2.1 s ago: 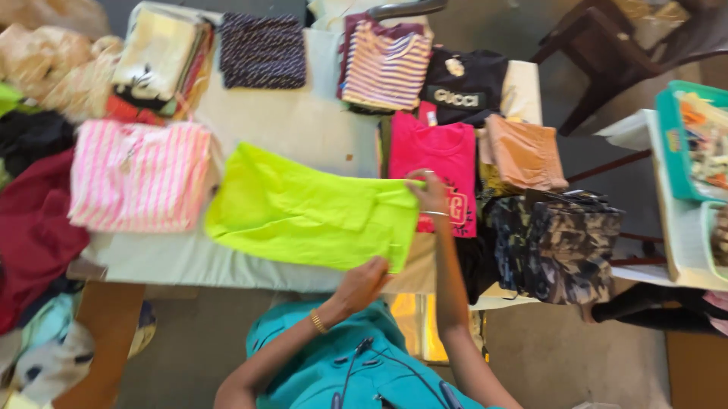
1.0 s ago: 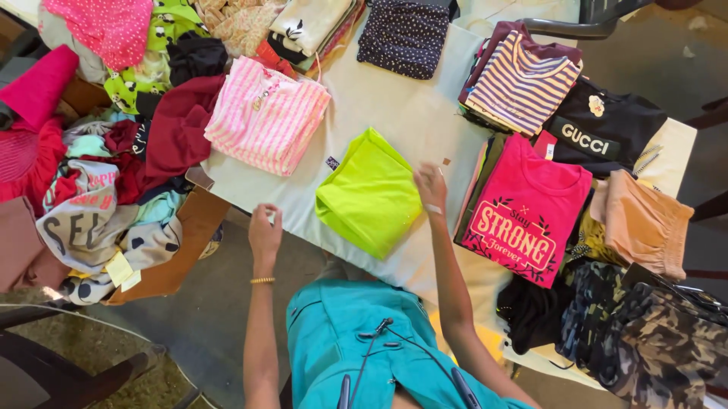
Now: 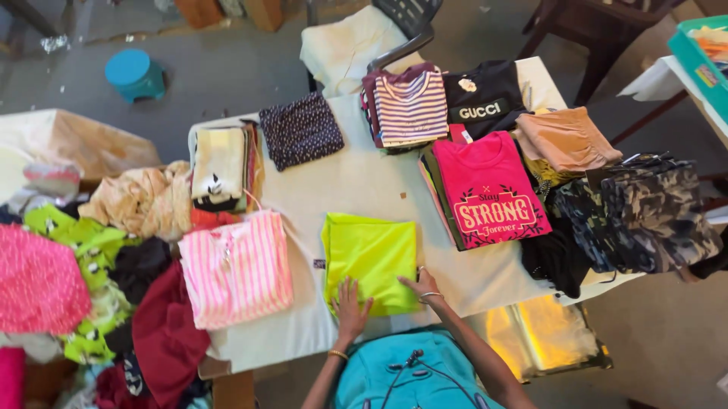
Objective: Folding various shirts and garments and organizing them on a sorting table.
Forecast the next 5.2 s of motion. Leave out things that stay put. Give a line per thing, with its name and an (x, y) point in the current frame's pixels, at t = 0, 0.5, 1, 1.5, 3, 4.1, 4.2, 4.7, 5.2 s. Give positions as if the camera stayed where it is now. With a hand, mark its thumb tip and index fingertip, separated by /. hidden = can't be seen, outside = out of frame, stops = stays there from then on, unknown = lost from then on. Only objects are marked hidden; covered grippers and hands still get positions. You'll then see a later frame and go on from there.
neon yellow sequined shirt: (371, 264) (364, 269) (372, 216) (364, 253) (368, 255) (357, 255) (358, 253) (367, 187) (361, 250)
left hand: (374, 298)/(356, 276) (360, 271)/(349, 270) (338, 230)/(371, 227) (297, 269)/(321, 262) (336, 282)/(323, 268) (326, 278)/(323, 271) (323, 272)/(324, 265) (327, 218)/(317, 195) (308, 269)/(300, 264)
right hand: (400, 275)/(410, 268) (390, 280)/(394, 268) (377, 264)/(356, 243) (394, 310)/(393, 292) (413, 237)/(426, 235) (387, 296)/(395, 295) (394, 281)/(397, 287) (430, 204)/(427, 204) (421, 255)/(427, 250)

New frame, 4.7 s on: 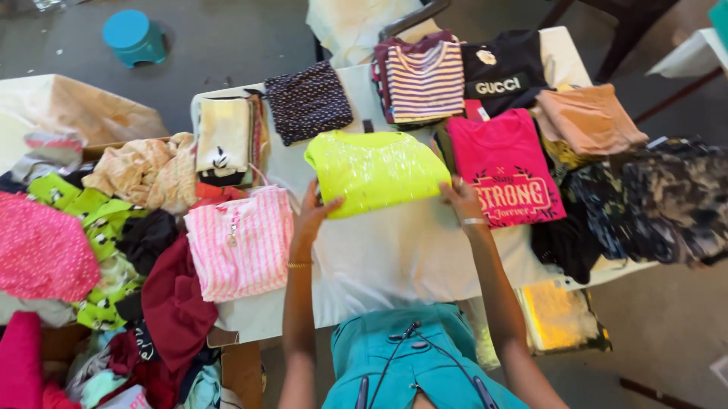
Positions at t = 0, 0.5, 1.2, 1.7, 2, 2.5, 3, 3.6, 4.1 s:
neon yellow sequined shirt: (378, 170) (372, 234) (371, 224) (357, 226) (373, 232) (451, 241) (543, 109) (514, 161) (485, 164)
left hand: (339, 202)/(328, 179) (319, 253)/(312, 248) (344, 251)/(316, 249) (343, 261)/(336, 259) (348, 266)/(347, 269) (406, 224)/(407, 231) (501, 155)/(495, 148) (492, 199)/(482, 196) (437, 273)/(433, 274)
right hand: (442, 186)/(439, 187) (432, 239)/(438, 234) (407, 235)/(428, 217) (401, 244)/(409, 238) (425, 246)/(427, 233) (524, 208)/(514, 209) (590, 148)/(588, 145) (568, 189)/(570, 184) (545, 265)/(559, 255)

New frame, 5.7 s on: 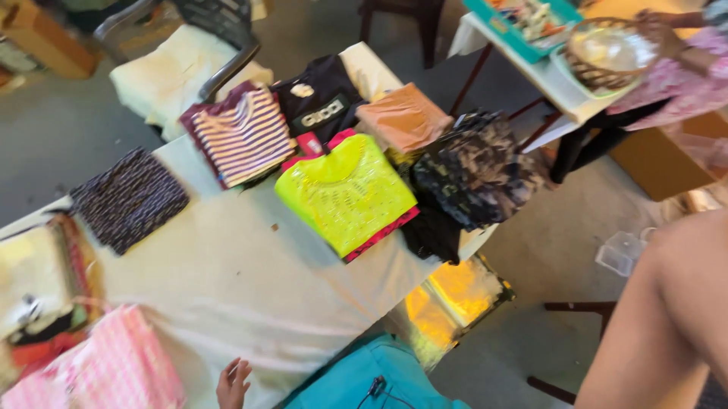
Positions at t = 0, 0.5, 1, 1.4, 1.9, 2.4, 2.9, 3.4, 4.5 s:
black T-shirt with red lettering: outside outside outside outside outside (69, 366) outside (152, 368) (346, 280)
left hand: (245, 358)/(240, 353) outside outside outside outside (48, 398)/(32, 397) outside outside (252, 308)/(238, 290)

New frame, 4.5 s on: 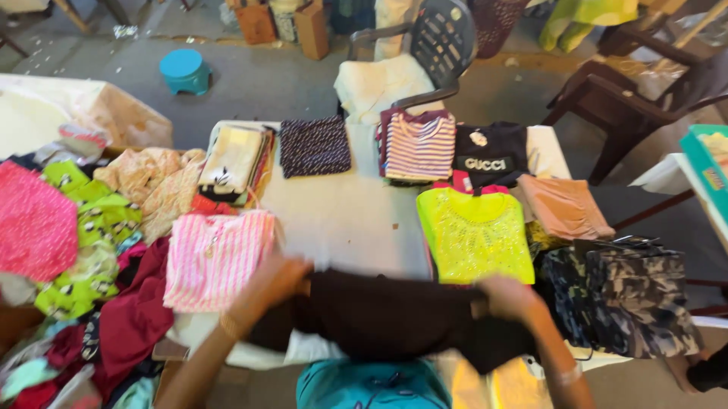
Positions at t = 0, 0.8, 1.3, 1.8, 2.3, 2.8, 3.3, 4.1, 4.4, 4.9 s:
black T-shirt with red lettering: (387, 318) (353, 232) (339, 225) (316, 198) (281, 250) (301, 279) (308, 230) (328, 244) (335, 255) (310, 176)
left hand: (309, 283)/(309, 262) (283, 299)/(290, 294) (284, 285)/(289, 269) (351, 310)/(360, 289) (236, 354)/(245, 342) (253, 246)/(256, 236) (286, 293)/(260, 277) (277, 333)/(269, 330) (269, 347)/(269, 346) (247, 180)/(248, 175)
right hand: (479, 315)/(472, 293) (442, 326)/(438, 314) (391, 334)/(391, 331) (347, 311)/(362, 290) (373, 292)/(368, 277) (455, 287)/(452, 274) (378, 289)/(391, 274) (429, 314)/(426, 308) (446, 337)/(437, 339) (444, 210)/(451, 205)

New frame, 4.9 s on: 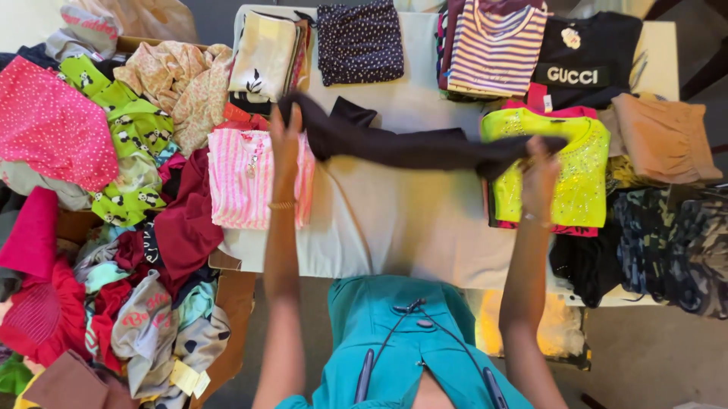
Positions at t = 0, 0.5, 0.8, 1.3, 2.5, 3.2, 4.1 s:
black T-shirt with red lettering: (409, 148) (404, 95) (379, 152) (381, 163) (392, 145) (377, 147) (374, 193)
left hand: (299, 116)/(298, 108) (265, 126)/(259, 116) (272, 195)/(261, 193) (285, 225)/(275, 226) (298, 159)/(277, 153) (258, 171)/(254, 173) (243, 220)/(237, 214)
right hand: (530, 150)/(539, 144) (558, 176)/(561, 171) (476, 227)/(473, 232) (483, 244)/(480, 247) (471, 222)/(480, 210) (476, 216)/(474, 209) (464, 254)/(474, 243)

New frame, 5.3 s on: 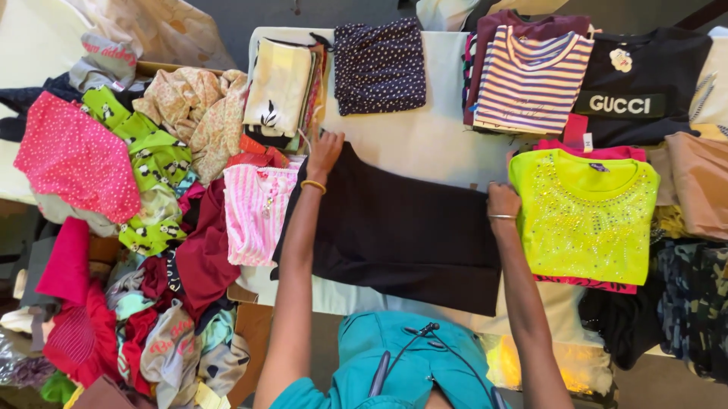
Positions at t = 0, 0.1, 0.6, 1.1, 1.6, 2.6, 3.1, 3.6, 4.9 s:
black T-shirt with red lettering: (398, 236) (398, 234) (386, 250) (381, 248) (377, 249) (407, 204) (418, 218) (423, 228) (409, 205)
left hand: (337, 140)/(338, 137) (329, 139)/(331, 138) (307, 235)/(299, 225) (314, 184)/(300, 169) (314, 181)/(310, 175) (421, 295)/(418, 281) (445, 313)/(451, 309) (452, 342)/(450, 335) (455, 318)/(453, 317)
right hand: (491, 197)/(490, 188) (494, 199)/(493, 193) (475, 262)/(482, 256) (454, 234)/(471, 212) (452, 275)/(471, 250) (494, 264)/(505, 267) (509, 275)/(517, 274) (487, 301)/(497, 297) (486, 281)/(496, 276)

